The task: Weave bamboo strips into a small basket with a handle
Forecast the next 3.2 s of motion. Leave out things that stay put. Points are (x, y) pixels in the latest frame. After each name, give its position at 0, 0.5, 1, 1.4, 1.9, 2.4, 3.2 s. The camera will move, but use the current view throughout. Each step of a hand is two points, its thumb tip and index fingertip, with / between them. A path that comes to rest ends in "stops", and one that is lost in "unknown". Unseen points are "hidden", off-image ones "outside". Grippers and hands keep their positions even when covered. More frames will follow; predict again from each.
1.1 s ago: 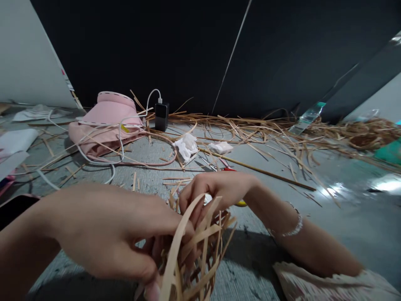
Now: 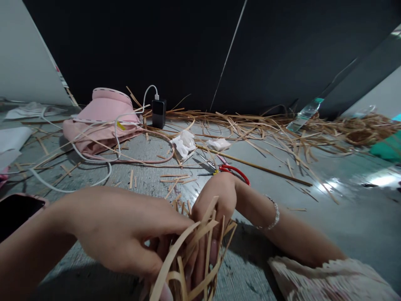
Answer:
small woven bamboo basket: (195, 268) (191, 264) (198, 259) (196, 259) (185, 253) (177, 244) (172, 241)
long bamboo handle strip: (169, 258) (173, 256) (184, 251) (183, 253) (181, 237) (147, 230) (145, 220)
left hand: (169, 290)/(193, 288) (172, 296)/(186, 288) (158, 282)/(184, 274) (154, 286)/(183, 281) (173, 277)/(195, 247) (176, 263)/(185, 249) (183, 216)/(180, 217)
right hand: (237, 251)/(232, 253) (236, 255)/(213, 243) (238, 246)/(236, 240) (229, 251)/(219, 259) (212, 232)/(196, 237) (200, 221)/(176, 209) (175, 176)/(177, 178)

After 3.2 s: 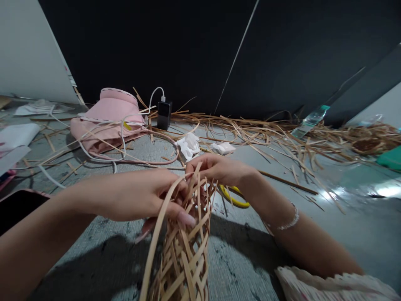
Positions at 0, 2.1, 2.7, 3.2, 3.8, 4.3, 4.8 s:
small woven bamboo basket: (186, 247) (181, 176) (176, 176) (177, 171) (172, 167) (176, 159) (182, 166)
long bamboo handle strip: (159, 224) (173, 131) (133, 158) (138, 165) (200, 83) (247, 66) (253, 81)
left hand: (199, 221)/(193, 222) (173, 155)/(174, 144) (192, 178)/(195, 175) (191, 178)/(193, 158) (167, 172)/(180, 144) (182, 165)/(182, 138) (194, 168)/(194, 144)
right hand: (187, 180)/(189, 182) (202, 145)/(208, 146) (195, 148)/(197, 152) (199, 153)/(196, 148) (240, 94)/(237, 116) (251, 86)/(246, 111) (223, 110)/(223, 129)

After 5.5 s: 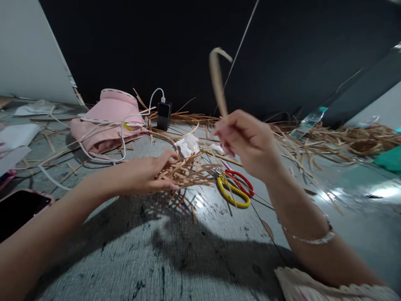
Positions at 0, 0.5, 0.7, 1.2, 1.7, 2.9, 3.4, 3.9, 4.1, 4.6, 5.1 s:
long bamboo handle strip: (214, 60) (139, 154) (140, 152) (140, 154) (139, 152) (143, 143) (141, 160) (154, 73) (203, 98) (250, 112) (244, 115)
left hand: (177, 184)/(180, 161) (168, 174)/(177, 164) (170, 176)/(177, 165) (174, 176)/(182, 171) (174, 176)/(180, 175) (173, 187)/(181, 172) (171, 182)/(180, 175) (168, 182)/(177, 168) (169, 183)/(181, 164) (182, 178)/(183, 151) (186, 176)/(182, 150)
right hand: (215, 127)/(217, 141) (177, 179)/(181, 171) (177, 178)/(183, 171) (186, 181)/(182, 170) (184, 177)/(182, 170) (190, 168)/(187, 171) (191, 171)/(188, 171) (226, 112)/(221, 130) (208, 126)/(208, 142) (204, 129)/(208, 143) (209, 127)/(213, 145)

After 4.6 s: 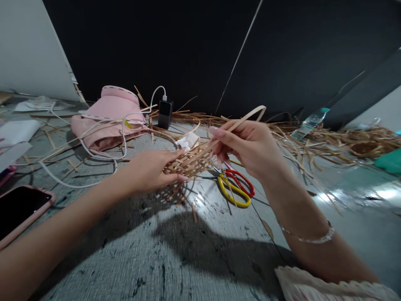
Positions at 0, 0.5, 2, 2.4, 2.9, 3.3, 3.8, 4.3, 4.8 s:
small woven bamboo basket: (182, 166) (182, 168) (184, 164) (178, 170) (163, 171) (153, 181) (172, 175) (172, 182) (175, 177)
long bamboo handle strip: (257, 110) (250, 113) (289, 97) (265, 118) (224, 116) (207, 112) (201, 88) (204, 87) (200, 80)
left hand: (184, 177)/(185, 149) (188, 175)/(184, 148) (194, 167)/(181, 146) (189, 173)/(190, 142) (169, 160)/(173, 145) (164, 161)/(179, 157) (176, 154)/(184, 153) (177, 152)/(188, 157) (177, 149)/(188, 153)
right hand: (209, 127)/(212, 141) (214, 125)/(217, 143) (213, 128)/(213, 130) (231, 104)/(220, 127) (239, 144)/(239, 120) (238, 148)/(247, 158) (207, 143)/(213, 148) (202, 144)/(209, 149) (197, 149)/(208, 145)

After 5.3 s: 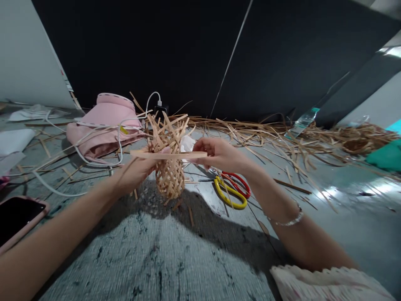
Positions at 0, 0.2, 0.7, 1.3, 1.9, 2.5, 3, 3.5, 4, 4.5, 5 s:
small woven bamboo basket: (169, 167) (170, 168) (165, 181) (156, 183) (155, 182) (161, 184) (162, 188) (160, 188) (162, 188) (163, 188) (164, 191)
long bamboo handle strip: (169, 156) (169, 149) (193, 96) (203, 105) (210, 108) (202, 113) (208, 113) (207, 112) (207, 110) (211, 111) (204, 112)
left hand: (172, 149)/(179, 146) (171, 150)/(181, 149) (164, 152)/(180, 155) (160, 150)/(184, 164) (163, 151)/(182, 162) (165, 155)/(187, 173) (168, 156)/(190, 173) (168, 155)/(191, 169) (167, 157)/(189, 171) (168, 157)/(188, 169) (172, 159)/(191, 174)
right hand: (192, 162)/(195, 155) (191, 168)/(190, 152) (196, 139)/(200, 149) (204, 127)/(207, 145) (203, 129)/(216, 132) (197, 134)/(214, 135) (197, 136)/(218, 136) (197, 136)/(215, 135) (198, 135)/(216, 132) (197, 136)/(221, 135) (192, 141)/(214, 137)

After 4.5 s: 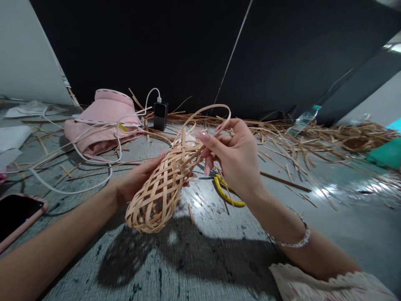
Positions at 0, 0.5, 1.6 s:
long bamboo handle strip: (212, 105) (205, 106) (204, 102)
right hand: (197, 132)/(222, 131) (192, 137)/(214, 133) (199, 129)/(203, 149)

